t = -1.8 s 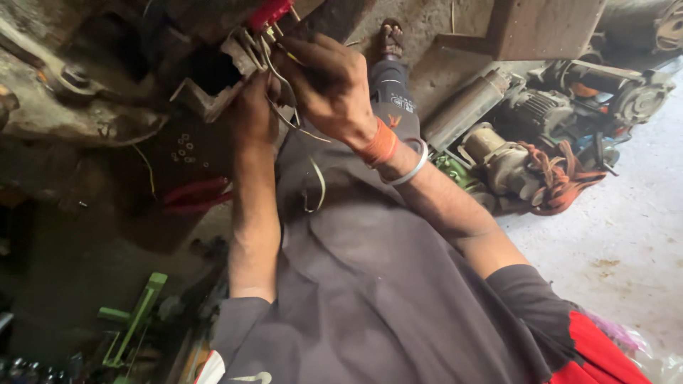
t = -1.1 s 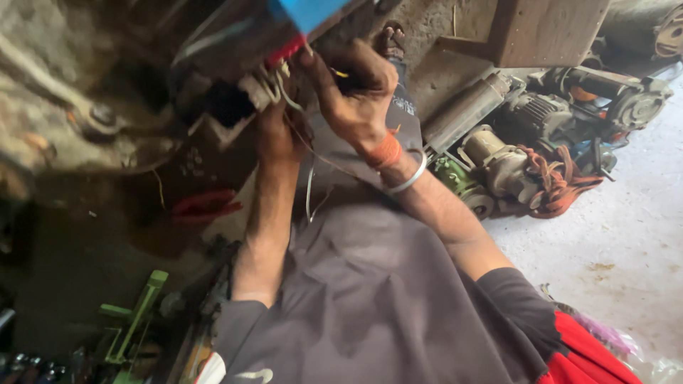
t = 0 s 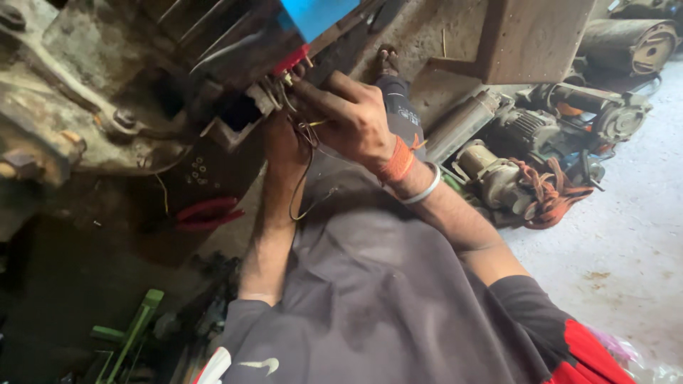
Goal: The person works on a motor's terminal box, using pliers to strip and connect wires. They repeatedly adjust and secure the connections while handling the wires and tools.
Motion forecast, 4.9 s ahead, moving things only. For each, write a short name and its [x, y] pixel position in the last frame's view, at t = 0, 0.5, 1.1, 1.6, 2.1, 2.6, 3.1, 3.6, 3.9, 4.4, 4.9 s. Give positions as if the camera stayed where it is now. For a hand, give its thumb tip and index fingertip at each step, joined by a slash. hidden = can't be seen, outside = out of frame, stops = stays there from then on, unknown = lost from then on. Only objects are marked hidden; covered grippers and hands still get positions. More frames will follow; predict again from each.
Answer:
red-handled pliers: [200, 214] [200, 214] [200, 214] [200, 214] [216, 216] [399, 157] [344, 123] [325, 126] [329, 111] [340, 89] [369, 112]
bunch of motor lead wires: [291, 110] [292, 110] [295, 142] [295, 142] [295, 142] [295, 142] [285, 103] [275, 100] [273, 95] [272, 105] [285, 112]
loose white and yellow wire: [296, 194] [290, 200] [327, 216] [311, 247] [272, 309] [287, 231] [319, 194] [318, 187] [317, 182] [306, 190] [322, 199]
left hand: [286, 97]/[293, 95] [288, 92]/[295, 93] [309, 149]/[306, 154] [265, 227]/[279, 211] [281, 304]/[281, 305] [255, 158]/[264, 138] [291, 102]/[289, 78] [291, 89]/[297, 91] [294, 101]/[301, 89] [283, 130]/[282, 103] [285, 111]/[296, 106]
right hand: [306, 104]/[294, 73] [313, 66]/[316, 70] [442, 113]/[420, 97] [271, 240]/[252, 226] [240, 230]/[213, 226] [425, 225]/[375, 202] [395, 184]/[341, 158] [338, 188]/[315, 143] [341, 149]/[326, 111] [335, 96]/[345, 86] [366, 122]/[368, 112]

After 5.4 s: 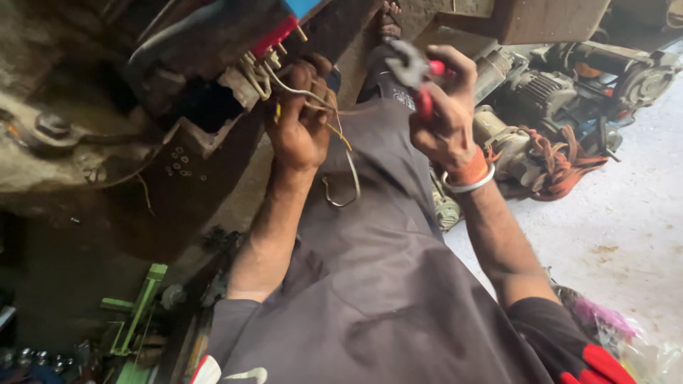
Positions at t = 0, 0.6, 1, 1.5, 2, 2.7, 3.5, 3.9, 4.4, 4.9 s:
red-handled pliers: [418, 77] [348, 110] [355, 110] [342, 95] [346, 94] [349, 90] [459, 44] [455, 11] outside outside
bunch of motor lead wires: [299, 93] [317, 88] [320, 94] [308, 91] [306, 94] [302, 97] [297, 111] [295, 102] [285, 101] [288, 90]
loose white and yellow wire: [353, 171] [356, 157] [362, 161] [354, 162] [363, 157] [370, 156] [358, 162] [374, 151] [376, 162] [372, 141]
left hand: [298, 76]/[311, 70] [308, 68]/[300, 48] [318, 65]/[318, 62] [321, 67]/[319, 91] [323, 78]/[324, 112] [316, 85]/[314, 113] [312, 84]/[318, 95] [313, 80]/[321, 89] [306, 74]/[313, 77] [292, 63]/[284, 47]
right hand: [424, 112]/[416, 88] [357, 160]/[339, 114] [350, 155]/[348, 104] [327, 145]/[325, 117] [328, 128]/[330, 112] [355, 130]/[345, 107] [456, 115]/[430, 82] outside [324, 73]/[325, 53] [302, 55]/[300, 43]

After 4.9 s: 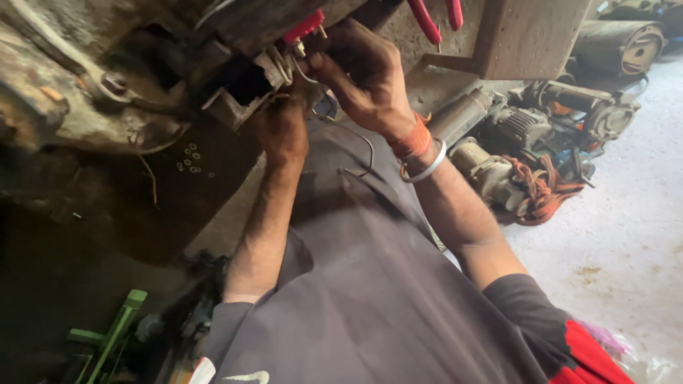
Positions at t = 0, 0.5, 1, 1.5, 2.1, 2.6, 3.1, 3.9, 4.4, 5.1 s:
red-handled pliers: [435, 11] [435, 11] [435, 11] [435, 11] [435, 11] [435, 11] [435, 11] [435, 11] [435, 11] outside
loose white and yellow wire: [369, 147] [368, 147] [339, 153] [351, 150] hidden hidden [345, 153] [325, 148] [310, 145] [322, 132]
left hand: [300, 75]/[294, 62] [299, 78]/[281, 57] [306, 75]/[293, 56] [305, 100]/[304, 83] [304, 87]/[289, 67] [293, 111]/[291, 96] [303, 103]/[304, 90] [302, 109]/[302, 93] [290, 86]/[283, 76] [293, 87]/[302, 75]
right hand: [316, 61]/[314, 51] [312, 56]/[313, 45] [313, 52]/[305, 49] [322, 64]/[315, 45] [301, 58]/[302, 47] [302, 56]/[302, 29] [317, 43]/[311, 49] [319, 40]/[311, 38] [308, 60]/[316, 34] [398, 30]/[413, 1]

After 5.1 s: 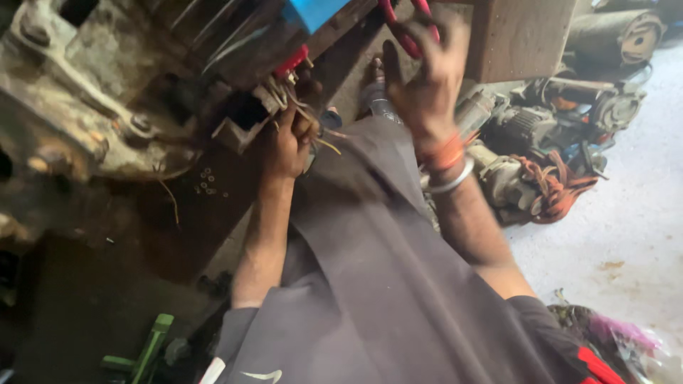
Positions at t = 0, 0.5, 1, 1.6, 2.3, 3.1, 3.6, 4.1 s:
red-handled pliers: [406, 16] [407, 68] [346, 124] [345, 135] [420, 106] [427, 26] stops
loose white and yellow wire: [326, 145] [320, 148] [322, 140] [322, 144] [329, 161] [327, 184] [500, 70] hidden
left hand: [298, 107]/[306, 96] [290, 90]/[302, 78] [299, 95]/[296, 108] [305, 105]/[313, 116] [308, 111]/[308, 81] [353, 167]/[326, 150] [370, 128]/[366, 115] [343, 134]/[323, 115]
right hand: [383, 53]/[393, 28] [400, 118]/[400, 95] [368, 174]/[357, 137] [374, 193]/[346, 161] [416, 158]/[407, 127] [353, 184]/[347, 167] [624, 85]/[627, 40] [326, 96]/[325, 80]

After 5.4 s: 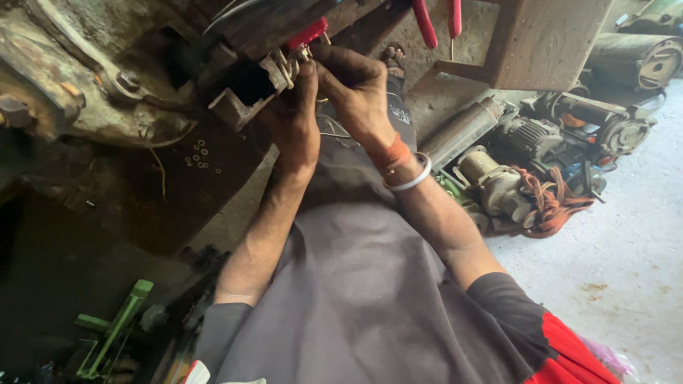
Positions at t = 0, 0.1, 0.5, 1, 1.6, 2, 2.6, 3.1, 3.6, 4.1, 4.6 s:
bunch of motor lead wires: [299, 77] [297, 74] [306, 75] [309, 75] [312, 80] [306, 86] [301, 89] [298, 114] [312, 121] [305, 99] [307, 98]
loose white and yellow wire: [322, 100] [324, 98] [330, 102] [330, 98] [329, 99] [330, 95] [333, 90] [334, 86] [330, 91] hidden hidden
left hand: [311, 71]/[300, 49] [313, 68]/[303, 47] [317, 67]/[320, 69] [317, 71]/[311, 58] [317, 80]/[307, 58] [313, 78]/[317, 75] [333, 107]/[325, 89] [364, 155]/[335, 103] [329, 134]/[311, 109] [308, 112]/[302, 101] [326, 105]/[313, 84]
right hand: [316, 65]/[312, 51] [320, 64]/[316, 51] [335, 55]/[333, 38] [332, 57]/[331, 46] [333, 48]/[324, 54] [322, 55]/[325, 51] [336, 80]/[332, 77] [333, 162]/[330, 148] [331, 76]/[332, 66] [326, 75]/[328, 57] [325, 74]/[329, 60]

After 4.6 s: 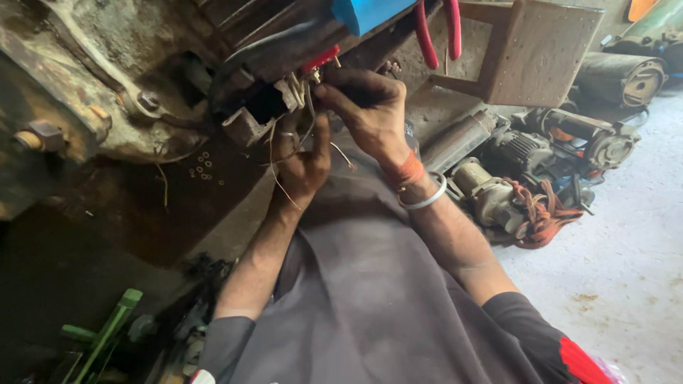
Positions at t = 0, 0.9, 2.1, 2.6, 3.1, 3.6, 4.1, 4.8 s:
left hand: [324, 123]/[311, 102] [334, 106]/[321, 86] [318, 103]/[305, 93] [311, 94]/[308, 88] [323, 90]/[315, 83] [303, 115]/[298, 93] [301, 115]/[304, 95] [305, 113]/[302, 101]
right hand: [323, 92]/[326, 80] [329, 88]/[333, 80] [340, 84]/[331, 84] [330, 86]/[331, 77] [337, 81]/[336, 68] [342, 85]/[348, 67] [332, 88]/[336, 82] [334, 80]/[337, 61]

